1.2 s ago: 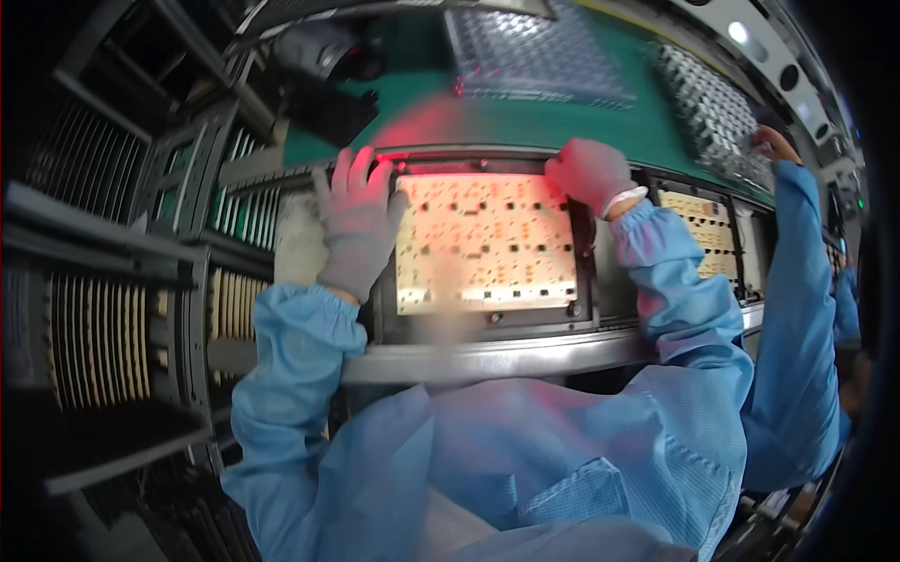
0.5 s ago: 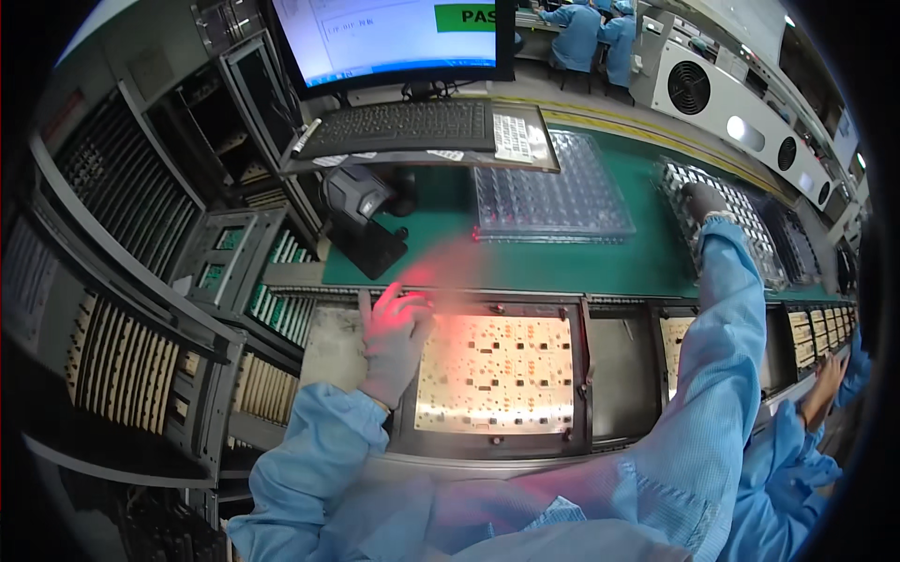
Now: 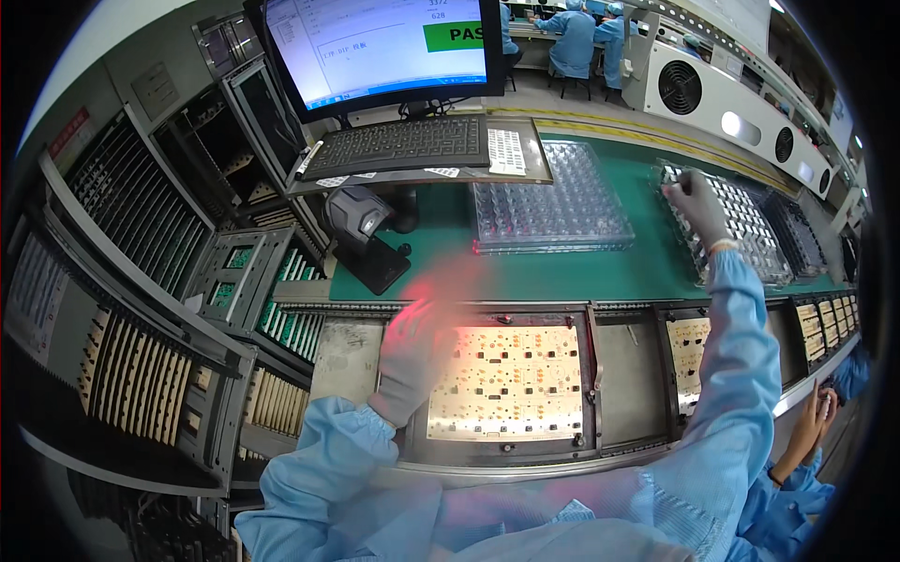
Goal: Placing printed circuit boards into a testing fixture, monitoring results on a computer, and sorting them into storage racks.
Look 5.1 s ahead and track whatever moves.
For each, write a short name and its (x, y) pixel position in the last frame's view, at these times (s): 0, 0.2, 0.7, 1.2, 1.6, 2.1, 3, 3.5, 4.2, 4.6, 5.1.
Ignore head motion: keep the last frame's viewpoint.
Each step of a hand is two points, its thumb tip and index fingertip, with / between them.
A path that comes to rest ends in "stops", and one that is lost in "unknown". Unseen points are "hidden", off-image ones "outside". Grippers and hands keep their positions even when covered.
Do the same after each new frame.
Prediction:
black carrier holding a cream circuit board: (505, 382) (503, 380) (503, 380) (507, 379) (505, 378) (528, 370) (615, 400) (623, 399) (643, 396) stops
small seven-segment display component: (678, 188) (559, 276) (506, 362) (556, 320) (562, 318) (566, 311) hidden hidden hidden (662, 323) (662, 323)
empty black perforated carrier fixture: hidden hidden outside outside outside outside outside outside (297, 501) (390, 418) (434, 383)
left hand: (447, 333)/(443, 304) (496, 351)/(490, 309) (495, 359)/(507, 352) (477, 353)/(467, 317) (489, 361)/(478, 323) (485, 363)/(475, 326) unknown
right hand: (666, 186)/(674, 183) (561, 275)/(576, 261) (516, 377)/(514, 340) (567, 323)/(557, 296) (577, 325)/(564, 298) (574, 310)/(577, 300) (526, 361)/(564, 350) (367, 550)/(317, 499) (340, 467)/(317, 404) (469, 341)/(460, 322) (520, 308)/(503, 309)

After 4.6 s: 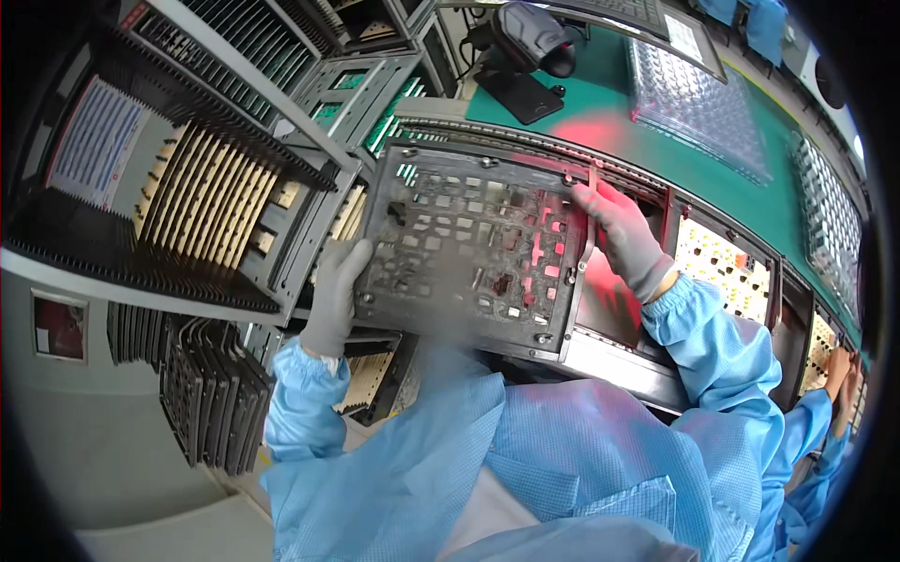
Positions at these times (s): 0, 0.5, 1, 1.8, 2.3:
empty black perforated carrier fixture: (475, 247) (525, 232) (551, 224) (534, 247) (534, 247)
cream printed circuit board: (157, 180) (157, 180) (157, 180) (169, 174) (311, 258)
left hand: (365, 246)/(379, 246) (433, 212)/(425, 214) (328, 205)/(319, 208) (167, 175)/(167, 175) (377, 291)/(370, 297)
right hand: (578, 191)/(570, 176) (629, 186)/(611, 184) (681, 207)/(669, 200) (611, 258)/(618, 194) (475, 313)/(450, 268)

